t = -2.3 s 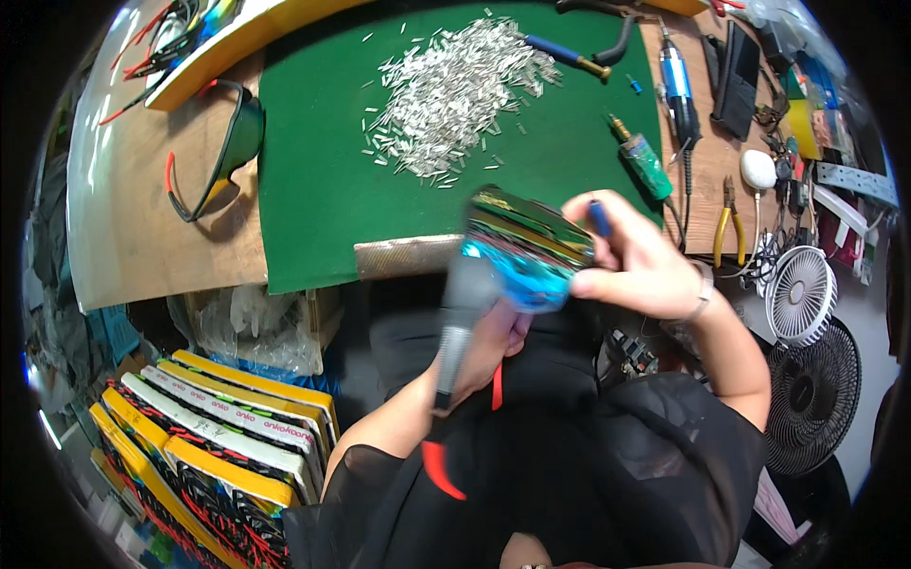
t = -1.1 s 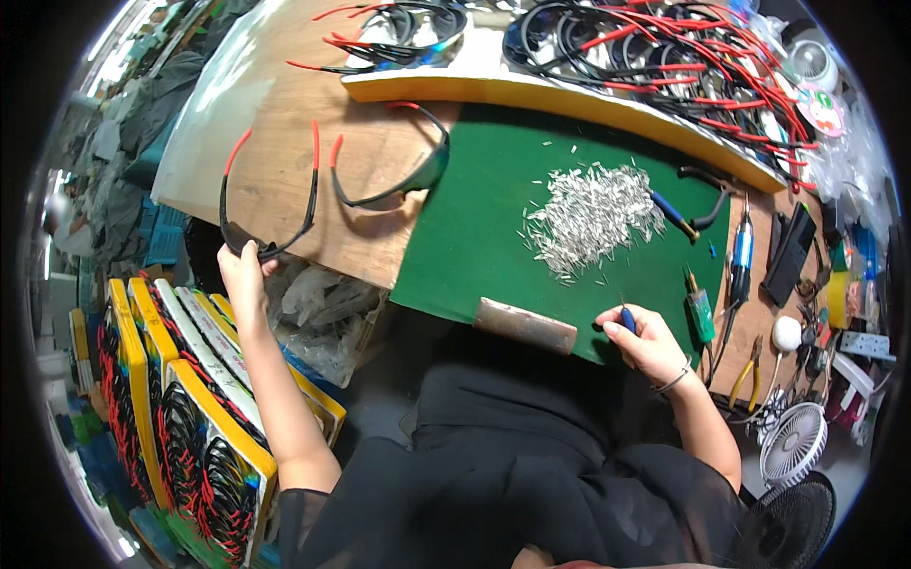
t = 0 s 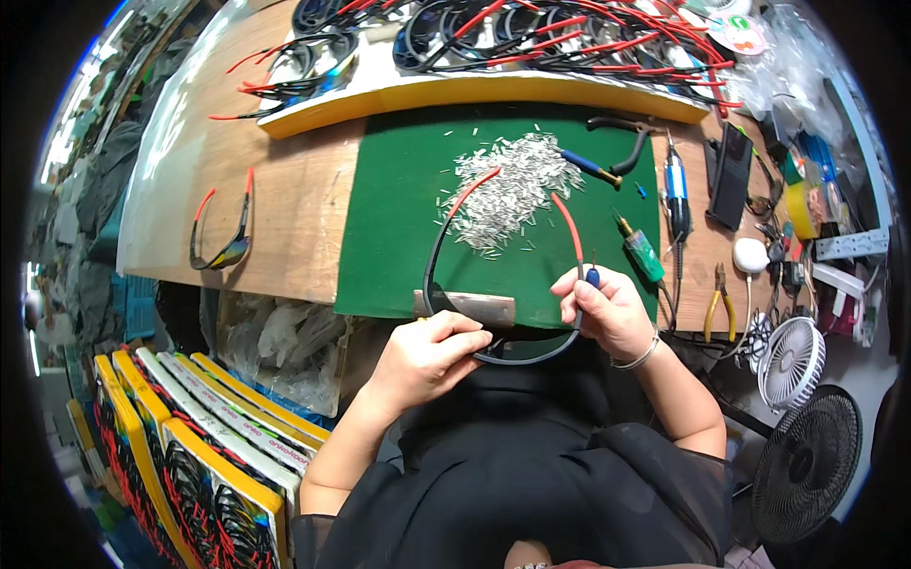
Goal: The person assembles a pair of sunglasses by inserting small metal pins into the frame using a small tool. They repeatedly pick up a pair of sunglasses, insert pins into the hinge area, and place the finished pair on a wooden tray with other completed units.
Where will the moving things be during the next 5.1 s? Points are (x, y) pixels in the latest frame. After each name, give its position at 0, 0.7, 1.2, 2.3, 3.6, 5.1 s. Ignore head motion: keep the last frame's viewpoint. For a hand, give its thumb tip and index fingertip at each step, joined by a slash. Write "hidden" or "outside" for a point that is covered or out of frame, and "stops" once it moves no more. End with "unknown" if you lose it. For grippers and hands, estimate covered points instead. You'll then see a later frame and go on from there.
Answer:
black sunglasses with red tips and mirrored lens: (521, 349) (513, 390) (526, 391) (476, 293) (480, 303) (528, 286)
blue and brass screwdriver: (591, 280) (640, 383) (576, 283) (612, 284) (554, 327) hidden
left hand: (471, 359)/(486, 338) (515, 303)/(529, 295) (554, 333)/(564, 335) (518, 331)/(534, 346) (527, 332)/(526, 361) (540, 345)/(552, 363)
right hand: (573, 286)/(555, 289) (612, 435)/(592, 395) (547, 291)/(558, 293) (609, 298)/(604, 277) (557, 338)/(564, 325) (543, 305)/(540, 295)

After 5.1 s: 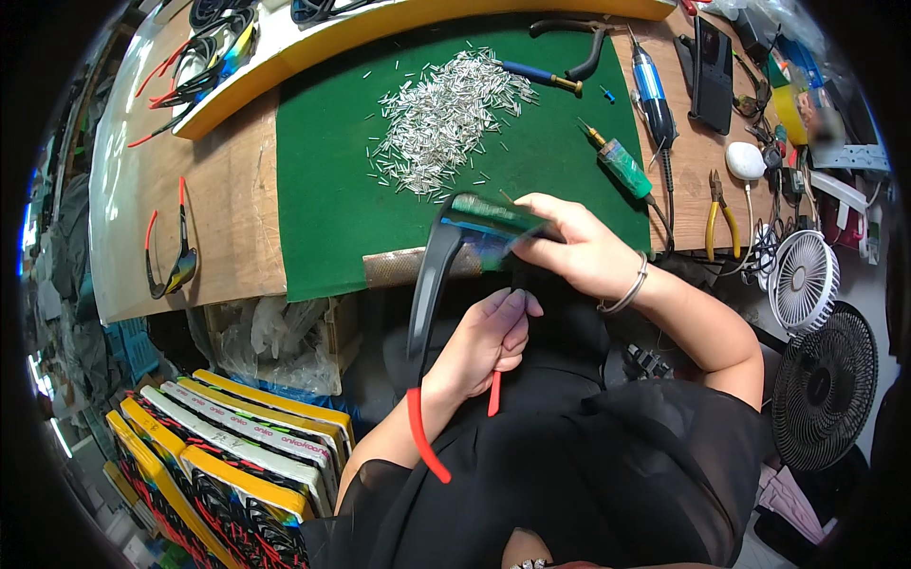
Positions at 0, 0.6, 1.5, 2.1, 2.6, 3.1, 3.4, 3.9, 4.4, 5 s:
black sunglasses with red tips and mirrored lens: (484, 228) (433, 220) (429, 243) (425, 275) (435, 249) (439, 246) (441, 244) (444, 241) stops
blue and brass screwdriver: hidden (538, 271) (523, 265) (532, 264) (519, 260) (526, 264) stops
left hand: (518, 291)/(535, 310) (486, 272)/(506, 289) (491, 268)/(506, 293) stops
right hand: (509, 246)/(505, 234) (543, 277)/(533, 264) (525, 262)/(548, 294) (521, 267)/(548, 268) (524, 269)/(546, 264) (529, 275)/(552, 263) (536, 277)/(550, 256) (527, 270)/(546, 253) (530, 275)/(553, 264) (533, 276)/(545, 255)

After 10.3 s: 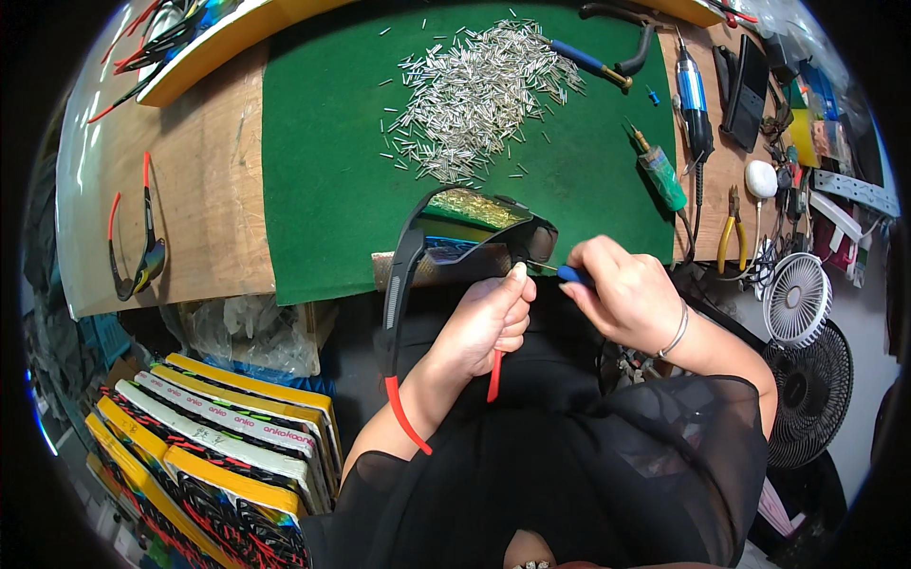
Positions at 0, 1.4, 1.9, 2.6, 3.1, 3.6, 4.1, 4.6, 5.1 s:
black sunglasses with red tips and mirrored lens: hidden (464, 198) (459, 240) (544, 293) (404, 276) (452, 289) (473, 306) (509, 305) (382, 235)
blue and brass screwdriver: (572, 275) (576, 274) (614, 268) (569, 263) (575, 149) stops
yellow-handled pliers: (733, 225) (733, 225) (733, 225) (733, 225) (733, 225) (728, 241) (568, 332) (570, 342) (632, 329)
right hand: (569, 283)/(586, 269) (564, 282)/(584, 266) (605, 284)/(614, 256) (556, 309)/(549, 266) (646, 187)/(670, 145) (718, 258)/(723, 259) (560, 346)/(550, 305) (545, 348)/(537, 311) (636, 349)/(631, 313)

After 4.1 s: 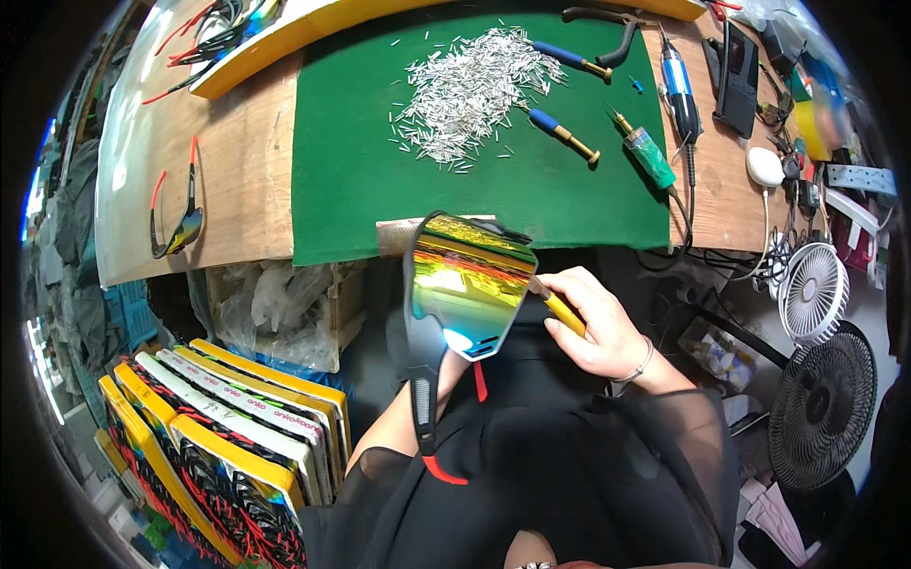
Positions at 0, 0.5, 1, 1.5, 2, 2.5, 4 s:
black sunglasses with red tips and mirrored lens: (470, 280) (503, 280) (387, 205) (480, 249) (575, 238) (547, 260) (456, 228)
yellow-handled pliers: (561, 309) (565, 322) (636, 320) (720, 206) stops
left hand: (469, 260)/(492, 269) (484, 273)/(496, 263) (453, 227)/(478, 244) (500, 261)/(513, 276) (513, 292)/(527, 281) (517, 297)/(534, 281) (507, 260)/(524, 283)
right hand: (554, 324)/(541, 280) (539, 327)/(531, 287) (637, 337)/(632, 300) (689, 223)/(721, 177) (565, 252)/(544, 241) (559, 243)/(551, 236) (577, 208)/(563, 166)

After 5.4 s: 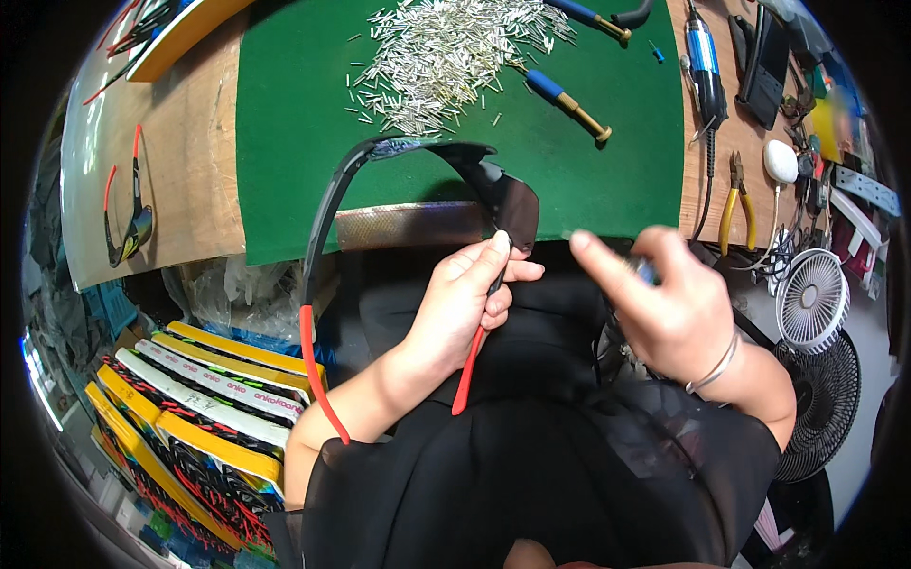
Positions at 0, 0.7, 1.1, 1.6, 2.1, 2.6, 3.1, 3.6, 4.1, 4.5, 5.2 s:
black sunglasses with red tips and mirrored lens: (453, 162) (479, 153) (485, 150) (476, 150) (475, 150) stops
green electric mini drill: (643, 270) (566, 272) (568, 266) (577, 268) hidden hidden hidden hidden hidden hidden hidden
right hand: (626, 286)/(587, 240) (572, 287)/(546, 251) (582, 283)/(536, 240) (574, 279)/(544, 239) stops

